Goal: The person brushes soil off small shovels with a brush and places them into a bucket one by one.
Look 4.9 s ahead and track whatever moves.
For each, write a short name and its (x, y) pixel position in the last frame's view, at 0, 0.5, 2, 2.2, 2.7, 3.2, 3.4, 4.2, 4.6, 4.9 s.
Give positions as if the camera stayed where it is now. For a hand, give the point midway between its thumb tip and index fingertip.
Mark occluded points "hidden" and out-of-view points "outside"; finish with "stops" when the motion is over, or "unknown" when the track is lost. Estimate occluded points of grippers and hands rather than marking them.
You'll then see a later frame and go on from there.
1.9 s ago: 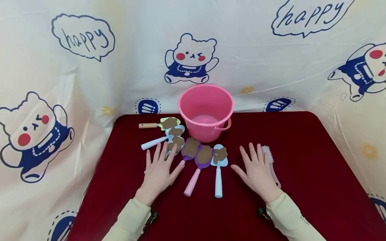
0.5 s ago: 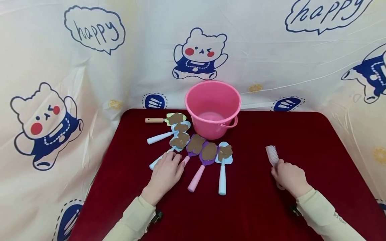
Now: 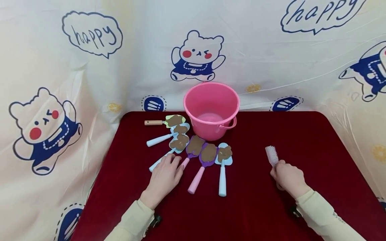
translucent pink scrub brush: (275, 164) (272, 165) (258, 157) (258, 157) (256, 158) (251, 161) (251, 161) (253, 161) (250, 161) (242, 166)
light blue toy shovel: (223, 166) (223, 166) (223, 166) (223, 166) (223, 166) (226, 167) (225, 168) (225, 169) (217, 166) (214, 167)
brown clump of fake soil: (224, 153) (224, 153) (224, 153) (224, 153) (225, 153) (231, 157) (231, 158) (235, 162) (225, 156) (221, 156)
left hand: (176, 163) (176, 163) (207, 180) (208, 182) (220, 180) (215, 179) (215, 179) (214, 179) (208, 177) (204, 178)
right hand: (274, 172) (271, 174) (256, 162) (254, 163) (252, 165) (247, 168) (248, 168) (249, 168) (246, 168) (239, 172)

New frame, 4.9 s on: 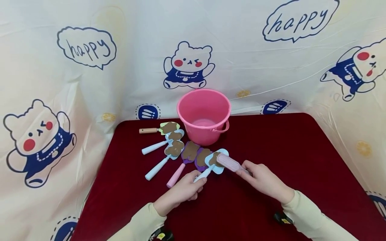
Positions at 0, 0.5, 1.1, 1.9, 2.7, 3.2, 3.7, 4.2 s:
translucent pink scrub brush: (236, 167) (228, 169) (229, 165) (232, 162) (230, 166) (235, 161) (234, 162) (231, 163)
brown clump of fake soil: (216, 159) (222, 158) (224, 153) (219, 156) (225, 154) (220, 156) (220, 155) (226, 152)
left hand: (200, 182) (201, 180) (201, 174) (202, 174) stops
right hand: (233, 174) (226, 175) (228, 170) (229, 167) (229, 171) (232, 168) (231, 167) (229, 169)

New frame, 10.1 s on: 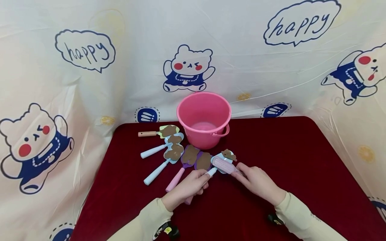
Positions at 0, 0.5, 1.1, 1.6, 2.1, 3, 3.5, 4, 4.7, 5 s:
translucent pink scrub brush: (233, 170) (237, 165) (239, 164) (241, 162) (239, 164) (245, 156) (237, 172) (236, 173) (235, 171) (243, 160)
brown clump of fake soil: (229, 155) (231, 153) (232, 152) hidden hidden hidden hidden hidden (238, 161) (238, 161)
right hand: (230, 175) (232, 173) (234, 171) (237, 170) (236, 172) (242, 165) (234, 176) (232, 176) (233, 176) (239, 166)

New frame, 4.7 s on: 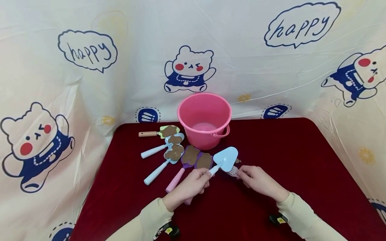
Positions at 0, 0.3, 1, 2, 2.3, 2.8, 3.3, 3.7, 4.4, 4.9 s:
translucent pink scrub brush: (235, 172) (243, 161) (241, 165) (239, 170) (241, 167) (242, 163) (238, 169) (237, 172) stops
right hand: (233, 176) (239, 167) (237, 169) (236, 174) (237, 173) (238, 169) (232, 174) (233, 177) (237, 179) (237, 179)

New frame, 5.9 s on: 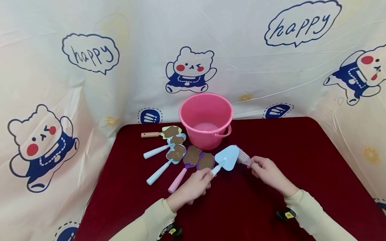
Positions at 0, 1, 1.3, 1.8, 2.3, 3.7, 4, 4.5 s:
translucent pink scrub brush: (247, 160) (239, 175) (243, 166) (243, 164) (239, 170) (246, 160) (242, 167) (242, 167)
right hand: (244, 168) (239, 179) (241, 173) (240, 171) (235, 177) (242, 167) (239, 172) (238, 171)

